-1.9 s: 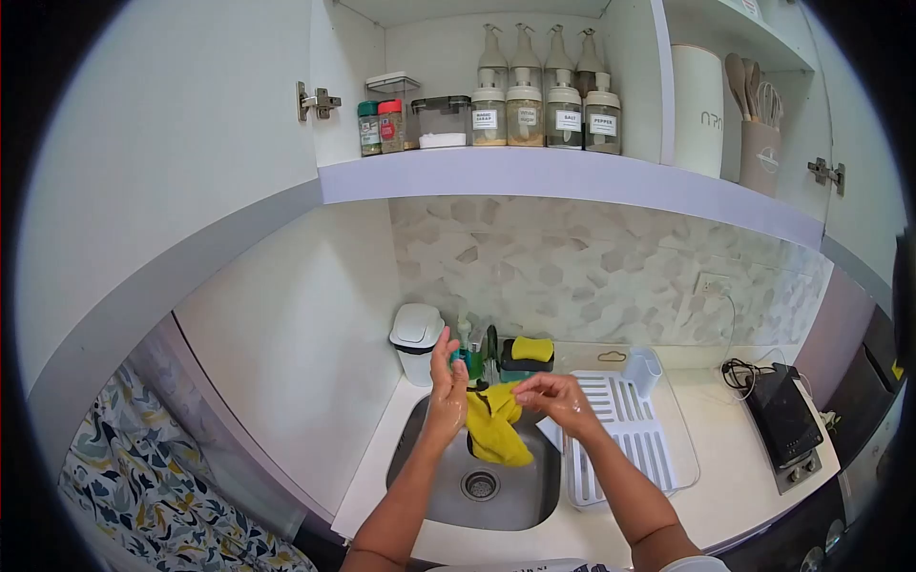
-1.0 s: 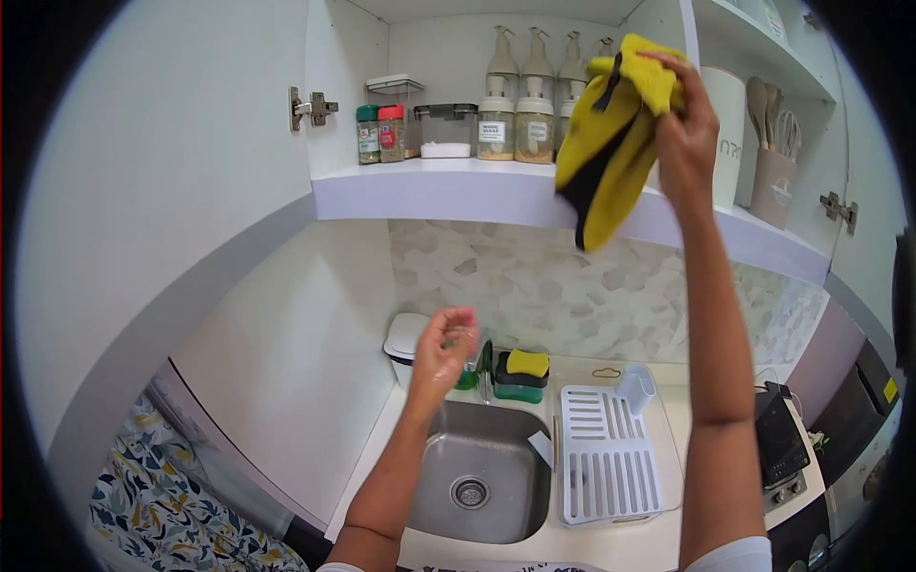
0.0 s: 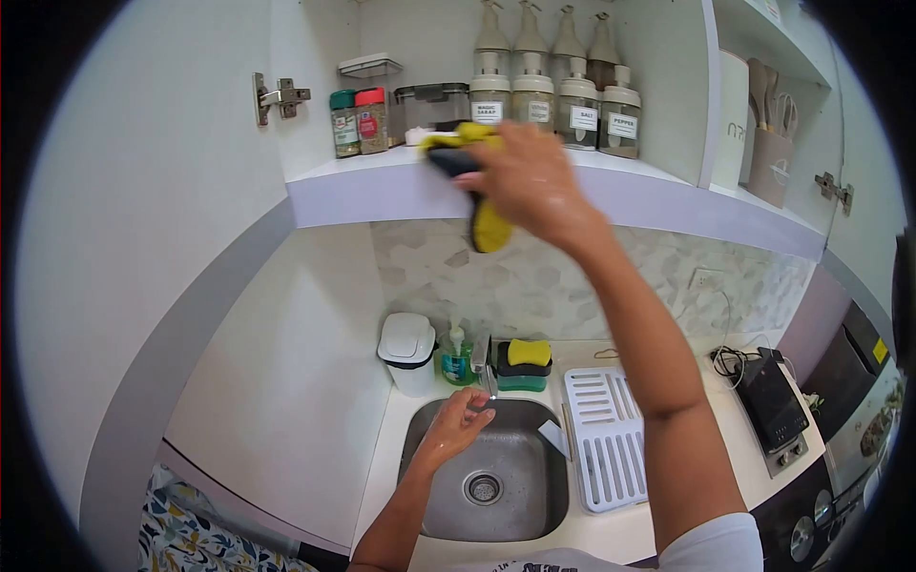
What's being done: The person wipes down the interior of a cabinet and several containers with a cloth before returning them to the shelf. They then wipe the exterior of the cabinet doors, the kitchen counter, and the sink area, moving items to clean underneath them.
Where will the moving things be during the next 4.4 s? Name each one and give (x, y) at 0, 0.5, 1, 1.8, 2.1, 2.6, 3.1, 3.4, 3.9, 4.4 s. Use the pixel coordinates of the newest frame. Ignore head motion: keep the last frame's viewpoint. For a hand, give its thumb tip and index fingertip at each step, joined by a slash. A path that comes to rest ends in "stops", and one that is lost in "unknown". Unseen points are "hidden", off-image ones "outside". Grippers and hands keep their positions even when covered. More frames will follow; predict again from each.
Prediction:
yellow and black cloth: (475, 174) (546, 176) (626, 189) (690, 137) (598, 320) (580, 353) (597, 339) (598, 353) (616, 356) (629, 102)
glass spice jar labeled Magic Sarap: (490, 103) (490, 103) (494, 107) (573, 97) (537, 317) (539, 351) (557, 391) (534, 360) (587, 263) (499, 37)
left hand: (492, 414)/(486, 396) (480, 88)/(486, 78) (508, 61)/(483, 71) (616, 118)/(566, 63) (558, 351)/(543, 292) (553, 384)/(535, 339) (592, 425)/(571, 365) (583, 386)/(567, 342) (660, 307)/(606, 224) (536, 6)/(511, 11)
right hand: (464, 181)/(480, 157) (524, 178)/(533, 148) (620, 187)/(632, 163) (723, 120)/(696, 97) (556, 338)/(572, 291) (547, 390)/(555, 364) (623, 318)/(578, 318) (602, 383)/(582, 368) (628, 258)/(565, 267) (647, 65)/(635, 83)

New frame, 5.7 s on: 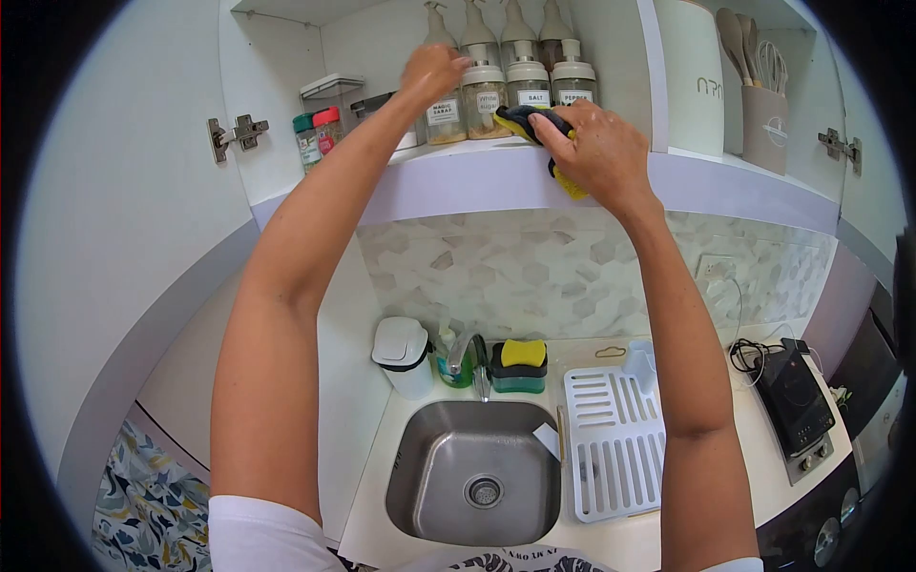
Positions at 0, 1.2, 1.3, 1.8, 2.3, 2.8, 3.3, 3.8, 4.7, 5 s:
yellow and black cloth: (544, 136) (431, 277) (500, 317) (540, 359) (546, 357) (563, 258) (567, 196) stops
glass spice jar with tan powder: (485, 103) (334, 200) (366, 283) (431, 349) (474, 367) (469, 324) (492, 82) (493, 100) (486, 115) (486, 115)
left hand: (489, 76)/(451, 65) (395, 146)/(392, 141) (440, 283)/(377, 231) (473, 355)/(406, 300) (507, 390)/(443, 291) (512, 374)/(445, 195) (517, 58)/(484, 48) (511, 90)/(478, 68) (546, 59)/(515, 42) (553, 61)/(510, 49)
right hand: (538, 121)/(556, 130) (459, 198)/(451, 153) (490, 262)/(476, 220) (521, 344)/(517, 307) (534, 351)/(509, 318) (545, 231)/(520, 168) (571, 141)/(573, 132) (570, 144)/(574, 133) stops

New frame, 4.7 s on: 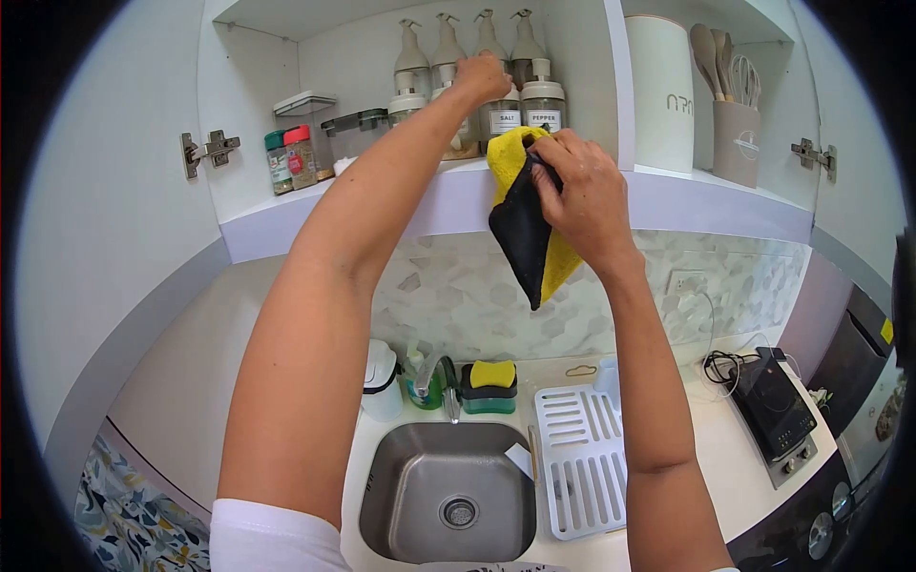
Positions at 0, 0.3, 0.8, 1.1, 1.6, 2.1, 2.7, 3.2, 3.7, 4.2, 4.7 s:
yellow and black cloth: (528, 214) (528, 216) (540, 212) (447, 366) (479, 456) (494, 388) (515, 390) (506, 365) (517, 458) (559, 122) (558, 172)
glass spice jar labeled Salt: (502, 113) (498, 113) (441, 107) (399, 343) (437, 393) (461, 390) (476, 405) (477, 416) (444, 334) (422, 78) (417, 124)
left hand: (516, 79)/(486, 62) (521, 81)/(480, 69) (469, 61)/(422, 31) (421, 346)/(384, 304) (454, 398)/(404, 339) (485, 403)/(416, 351) (492, 430)/(426, 342) (503, 432)/(430, 330) (506, 381)/(407, 231) (460, 50)/(407, 57) (454, 108)/(405, 101)
right hand: (535, 168)/(538, 155) (532, 169)/(538, 156) (558, 188)/(553, 162) (443, 396)/(440, 353) (484, 383)/(442, 383) (492, 394)/(492, 362) (501, 373)/(485, 352) (472, 365)/(453, 346) (504, 366)/(464, 344) (547, 105)/(540, 83) (503, 155)/(495, 155)

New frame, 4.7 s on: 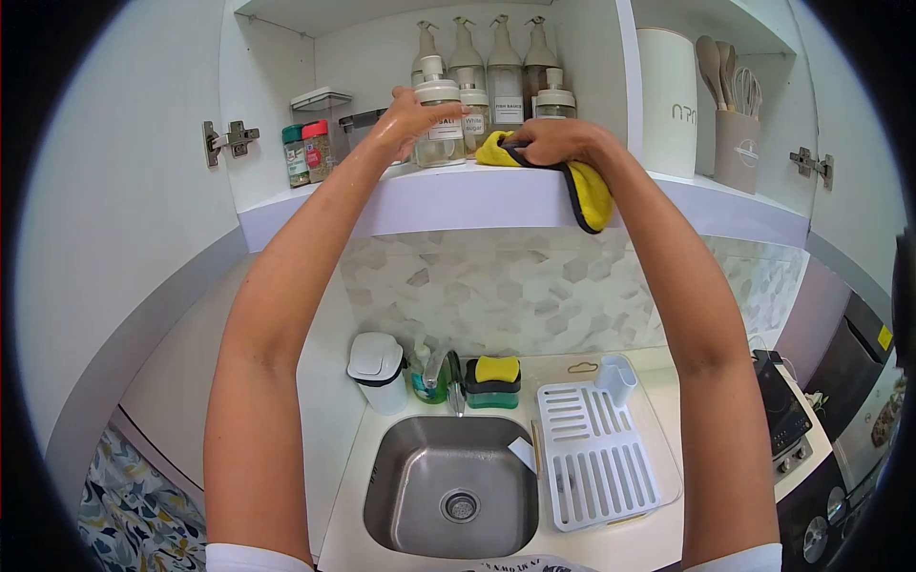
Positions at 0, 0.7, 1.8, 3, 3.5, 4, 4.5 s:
yellow and black cloth: (570, 174) (567, 193) (470, 418) (491, 412) (508, 463) (512, 477) (552, 431)
glass spice jar labeled Salt: (439, 124) (445, 107) stops
glass spice jar labeled Pepper: (554, 107) (559, 110) (460, 381) (458, 390) (473, 392) (484, 417) (510, 340)
left hand: (474, 111)/(425, 101) (581, 134)/(541, 104) (488, 413)/(444, 369) (471, 395)/(452, 368) (491, 395)/(456, 357) (496, 417)/(499, 368) (527, 376)/(511, 267)
right hand: (519, 157)/(510, 157) (581, 197)/(573, 169) (465, 395)/(476, 349) (487, 426)/(488, 398) (523, 399)/(492, 383) (529, 418)/(488, 414) (562, 345)/(502, 352)

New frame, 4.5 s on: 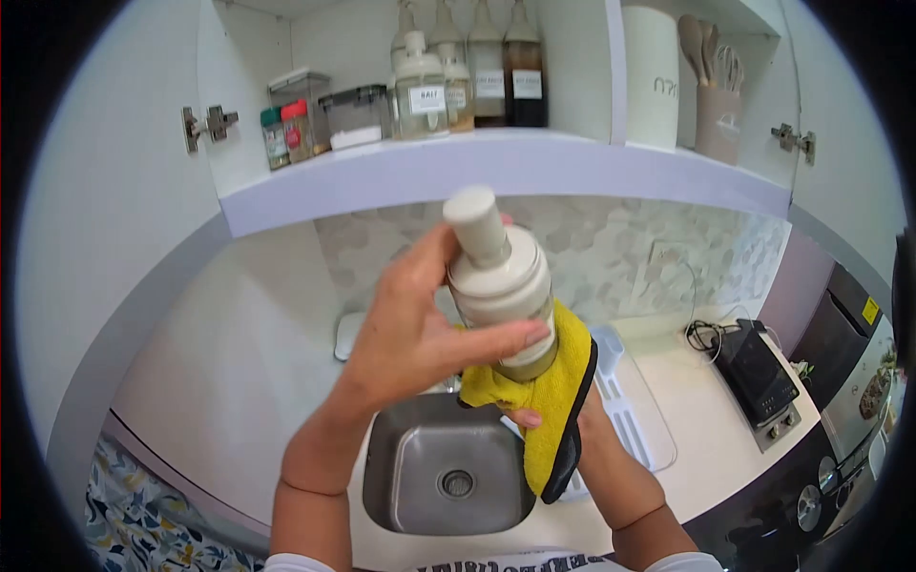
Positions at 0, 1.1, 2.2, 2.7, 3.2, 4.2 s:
yellow and black cloth: (552, 393) (548, 179) (540, 189) (537, 191) (536, 191) (547, 182)
glass spice jar labeled Salt: (421, 97) (421, 97) (421, 97) (421, 97) (421, 97) (506, 87)
glass spice jar labeled Pepper: (507, 303) (529, 75) (538, 92) stops
left hand: (527, 336)/(506, 229) (555, 68)/(536, 59) (558, 90)/(538, 76) (557, 63)/(555, 70) (565, 55)/(562, 67) (533, 86)/(502, 37)
right hand: (557, 307)/(499, 316) (512, 139)/(528, 148) (526, 150)/(528, 140) (526, 150)/(527, 137) (526, 151)/(528, 138) (547, 160)/(541, 148)

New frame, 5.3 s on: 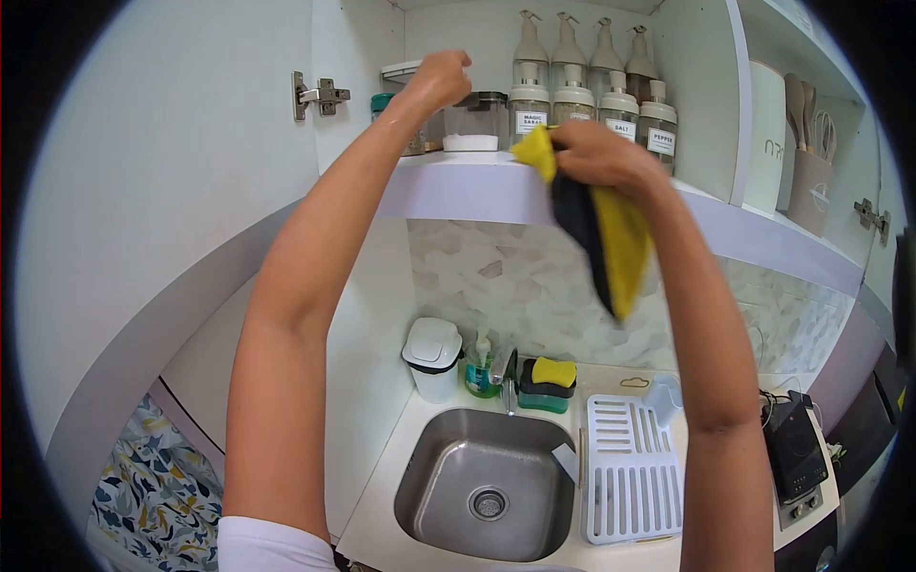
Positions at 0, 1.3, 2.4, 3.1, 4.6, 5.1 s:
yellow and black cloth: (595, 217) (577, 232) (538, 424) (564, 123) (545, 205) (657, 196)
clear food container with dark lid: (474, 122) (445, 88) (478, 389) (383, 410) (344, 128) (466, 103)
left hand: (470, 69)/(466, 56) (471, 76)/(399, 52) (494, 416)/(436, 341) (395, 456)/(310, 372) (360, 108)/(266, 68) (494, 100)/(426, 73)
right hand: (554, 158)/(543, 152) (573, 198)/(547, 178) (515, 453)/(522, 430) (544, 48)/(537, 45) (424, 158)/(414, 169) (626, 166)/(612, 171)

